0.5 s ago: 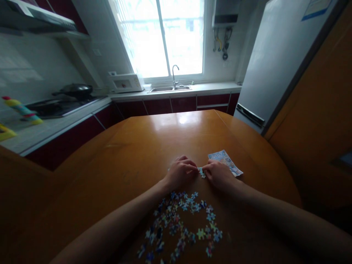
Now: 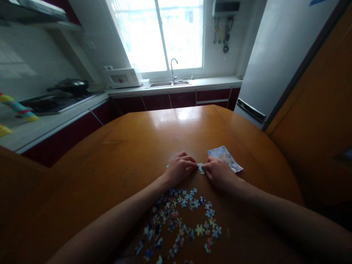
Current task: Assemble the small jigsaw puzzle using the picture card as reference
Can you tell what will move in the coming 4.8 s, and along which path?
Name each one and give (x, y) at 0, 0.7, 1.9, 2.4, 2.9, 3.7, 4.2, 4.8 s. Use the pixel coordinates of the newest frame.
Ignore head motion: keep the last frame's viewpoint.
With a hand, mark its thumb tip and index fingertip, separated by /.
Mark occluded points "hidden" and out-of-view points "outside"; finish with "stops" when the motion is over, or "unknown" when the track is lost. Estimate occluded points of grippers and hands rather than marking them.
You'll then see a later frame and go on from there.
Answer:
light blue puzzle piece: hidden hidden hidden (172, 178) (173, 177) (174, 178) (187, 168) (191, 166)
left hand: (196, 167)/(199, 168) (193, 167)/(201, 168) (186, 158)/(196, 160) (176, 149)/(184, 150) (174, 180)/(175, 176) (175, 178)/(174, 178) (186, 167)/(186, 168) (190, 164)/(193, 165)
right hand: (206, 169)/(205, 174) (205, 169)/(204, 173) (205, 167)/(205, 173) (204, 167)/(197, 168) (206, 163)/(203, 163) (205, 165)/(202, 167) (204, 166)/(200, 168) (202, 170)/(197, 171)

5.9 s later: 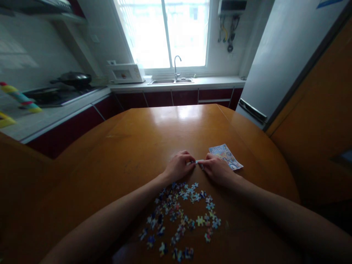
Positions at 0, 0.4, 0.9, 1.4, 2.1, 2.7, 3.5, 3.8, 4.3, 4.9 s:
light blue puzzle piece: (194, 162) (194, 162) (194, 162) (193, 163) (192, 163) hidden hidden (186, 186) stops
light blue puzzle piece: hidden hidden (190, 190) (190, 190) (190, 190) hidden hidden (189, 161) stops
left hand: (194, 164)/(196, 163) (193, 163)/(195, 162) (195, 166)/(197, 169) (190, 161)/(197, 165) (189, 160)/(198, 162) (188, 189)/(190, 190) (188, 185)/(188, 186) (188, 161)/(188, 162) (187, 162)/(189, 164) (188, 162)/(191, 165)

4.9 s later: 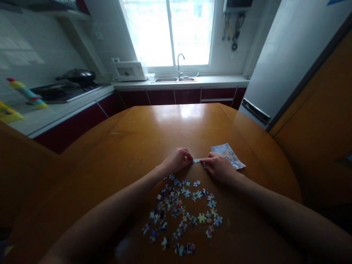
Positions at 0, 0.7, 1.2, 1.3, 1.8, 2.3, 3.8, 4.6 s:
left hand: (190, 160)/(193, 163) (191, 161)/(192, 165) (190, 162)/(194, 166) (190, 161)/(194, 166) (192, 162)/(199, 161) (195, 164)/(202, 159) (184, 142)/(185, 146) (171, 155)/(172, 155)

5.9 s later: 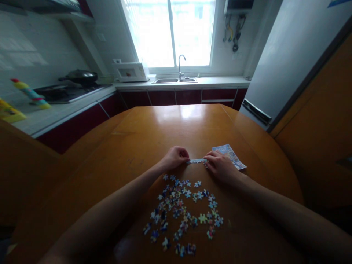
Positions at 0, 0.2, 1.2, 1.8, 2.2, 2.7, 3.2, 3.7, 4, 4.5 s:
left hand: (190, 160)/(188, 160) (190, 160)/(189, 160) (190, 163)/(191, 161) (186, 161)/(189, 166) (189, 163)/(189, 166) (187, 158)/(192, 159) (187, 164)/(189, 162) (187, 162)/(189, 162) (188, 162)/(188, 162) (186, 154)/(187, 157)
right hand: (206, 163)/(203, 162) (206, 162)/(202, 162) (198, 176)/(192, 164) (198, 176)/(192, 163) (203, 164)/(197, 157) (206, 166)/(200, 161) (208, 168)/(205, 163) (207, 167)/(205, 162) (208, 167)/(204, 162) (217, 151)/(210, 148)

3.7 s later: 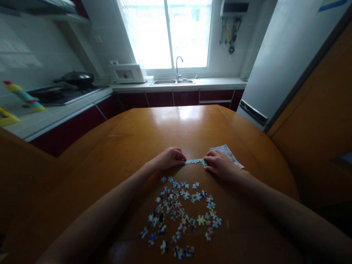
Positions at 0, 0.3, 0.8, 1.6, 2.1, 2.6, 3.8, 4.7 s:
left hand: (185, 163)/(187, 163) (186, 163)/(187, 163) (184, 155)/(185, 158) stops
right hand: (205, 168)/(203, 163) (206, 168)/(203, 163) (214, 152)/(208, 149) (225, 146)/(221, 143) (217, 161)/(214, 151) (222, 150)/(223, 142) (204, 169)/(204, 170) (203, 198)/(202, 196)

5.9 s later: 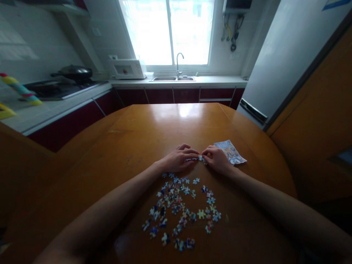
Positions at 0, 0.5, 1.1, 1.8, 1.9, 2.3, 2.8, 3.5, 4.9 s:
left hand: (194, 163)/(202, 159) (194, 166)/(202, 159) (195, 167)/(202, 162) (195, 164)/(202, 160) (195, 164)/(202, 160) (191, 152)/(197, 148) (189, 147)/(191, 151) (189, 147)/(191, 151) (190, 150)/(191, 151)
right hand: (203, 156)/(202, 157) (208, 156)/(201, 159) (209, 157)/(201, 162) (208, 156)/(205, 156) (209, 157)/(206, 158) (208, 158)/(205, 159) (206, 162)/(201, 164) (207, 160)/(201, 162) (219, 145)/(216, 145)

